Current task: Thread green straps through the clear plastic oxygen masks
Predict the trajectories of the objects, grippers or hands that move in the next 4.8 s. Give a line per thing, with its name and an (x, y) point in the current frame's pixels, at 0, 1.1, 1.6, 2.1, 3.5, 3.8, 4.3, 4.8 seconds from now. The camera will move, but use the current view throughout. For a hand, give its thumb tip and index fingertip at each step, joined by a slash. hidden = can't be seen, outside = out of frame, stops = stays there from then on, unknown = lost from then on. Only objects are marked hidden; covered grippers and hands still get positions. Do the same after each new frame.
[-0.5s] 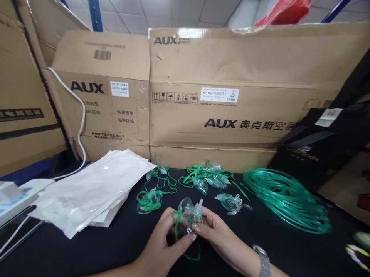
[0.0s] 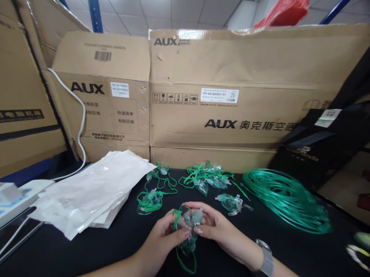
clear plastic oxygen mask: (188, 225) (190, 226) (196, 232) (199, 235) (199, 237) (200, 250) (196, 253) (201, 256)
green elastic strap: (176, 222) (173, 228) (179, 223) (185, 221) (185, 223) (183, 228) (183, 230) (186, 233)
left hand: (191, 229)/(194, 227) (189, 237)/(187, 221) (191, 230)/(191, 237) (190, 226)/(186, 239) (194, 233)/(186, 241) (201, 242)/(190, 246) (197, 240)/(183, 245) (202, 244)/(199, 248)
right hand: (195, 231)/(187, 205) (196, 238)/(190, 214) (196, 215)/(194, 220) (197, 213)/(199, 224) (196, 221)/(193, 220) (194, 223)/(199, 235) (190, 232)/(193, 241) (192, 226)/(199, 239)

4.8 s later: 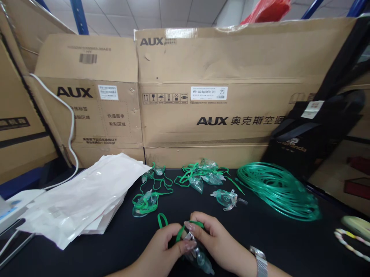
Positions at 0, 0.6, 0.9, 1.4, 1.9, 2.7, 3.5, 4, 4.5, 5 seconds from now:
clear plastic oxygen mask: (196, 252) (194, 253) (197, 251) (195, 249) (196, 249) (189, 247) (199, 252) (198, 255) (203, 262) (195, 250)
green elastic strap: (180, 232) (179, 232) (181, 231) (179, 230) (181, 230) (176, 230) (180, 233) (182, 237) (183, 247) (182, 228)
left hand: (196, 241)/(194, 245) (197, 241)/(193, 245) (199, 245)/(197, 249) (195, 240)/(184, 247) (194, 241)/(189, 248) (191, 238)/(172, 243) (193, 239)/(187, 250) (193, 241)/(196, 254) (198, 253)/(194, 265) (188, 231)/(185, 245)
right hand: (186, 224)/(194, 236) (187, 227)/(193, 237) (191, 223)/(194, 235) (188, 219)/(193, 231) (186, 226)/(191, 237) (190, 224)/(192, 233) (191, 229)/(197, 235) (190, 233)/(197, 239) (195, 245)/(199, 251) (186, 232)/(196, 235)

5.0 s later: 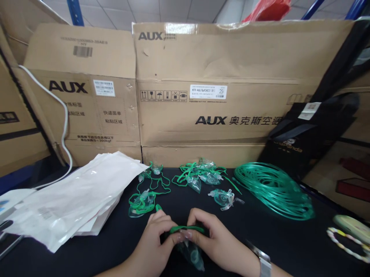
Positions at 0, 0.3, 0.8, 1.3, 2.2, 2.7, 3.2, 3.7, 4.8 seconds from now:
green elastic strap: (179, 229) (180, 234) (175, 234) (174, 240) (173, 233) (173, 233) (174, 229) (175, 228) (173, 234)
left hand: (186, 231)/(182, 246) (186, 234)/(184, 247) (187, 237)/(184, 250) (188, 239)/(184, 252) (185, 238)/(181, 251) (185, 235)/(179, 250) (183, 234)/(179, 248) (183, 235)/(180, 249) (185, 239)/(178, 253)
right hand: (183, 232)/(193, 236) (187, 235)/(196, 241) (186, 222)/(191, 232) (186, 232)/(193, 233) (188, 223)/(186, 223) (190, 220)/(189, 216) (191, 213)/(189, 217) (189, 213)/(188, 220) (189, 222)/(190, 233)

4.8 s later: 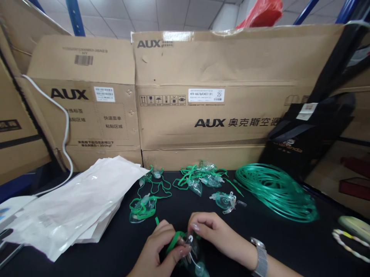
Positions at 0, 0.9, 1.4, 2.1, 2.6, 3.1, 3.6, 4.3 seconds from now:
left hand: (187, 245)/(180, 259) (187, 244)/(181, 259) (190, 247)/(188, 260) (188, 241)/(182, 256) (189, 244)/(181, 257) (190, 241)/(183, 254) (195, 269)/(190, 242) (192, 247)/(185, 249)
right hand: (191, 227)/(192, 238) (189, 235)/(194, 238) (190, 238)/(195, 242) (188, 230)/(190, 238) (188, 237)/(191, 238) (187, 239)/(191, 238) (192, 224)/(194, 228) (191, 222)/(192, 234)

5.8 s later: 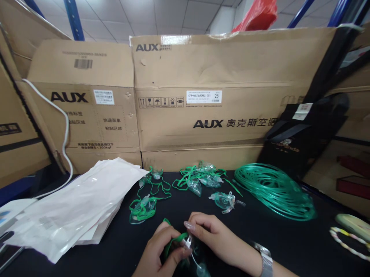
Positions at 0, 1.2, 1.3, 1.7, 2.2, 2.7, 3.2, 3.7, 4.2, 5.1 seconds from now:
green elastic strap: (176, 240) (172, 243) (172, 243) (172, 242) (171, 247) (172, 249) (173, 250) (173, 249) (171, 247) (170, 237)
left hand: (186, 246)/(184, 253) (189, 247)/(180, 254) (190, 247)/(183, 254) (189, 243)/(183, 257) (187, 245)/(177, 259) (188, 244)/(175, 260) (186, 248)/(178, 265) (184, 248)/(182, 265) (189, 243)/(182, 264) (187, 237)/(179, 248)
right hand: (186, 223)/(193, 240) (188, 224)/(195, 240) (187, 225)/(196, 240) (187, 223)/(194, 239) (185, 234)/(192, 247) (184, 240)/(192, 250) (183, 242)/(193, 251) (184, 243)/(192, 253) (185, 240)/(192, 252) (186, 226)/(191, 241)

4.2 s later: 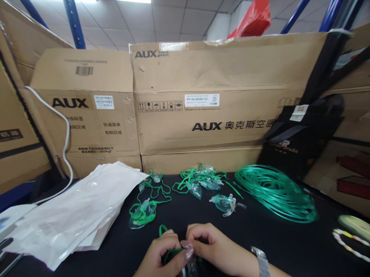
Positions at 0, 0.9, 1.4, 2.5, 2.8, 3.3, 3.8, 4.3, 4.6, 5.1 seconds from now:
green elastic strap: (171, 252) (170, 242) (172, 248) (169, 250) (169, 250) (169, 250) (169, 251) (170, 254) (171, 256) (171, 260)
left hand: (189, 248)/(182, 270) (187, 241)/(180, 253) (190, 247)/(174, 257) (190, 252)/(172, 257) (190, 250)/(171, 257) (190, 249)/(172, 257) (192, 252)/(172, 259) (193, 254)/(172, 261) (192, 257)/(174, 263) (193, 259)/(175, 262)
right hand: (185, 244)/(193, 256) (185, 230)/(192, 246) (184, 235)/(192, 250) (185, 236)/(189, 250) (183, 235)/(189, 249) (184, 236)/(189, 249) (185, 235)/(189, 250) (184, 240)/(189, 253) (183, 241)/(189, 254) (183, 243)/(190, 256)

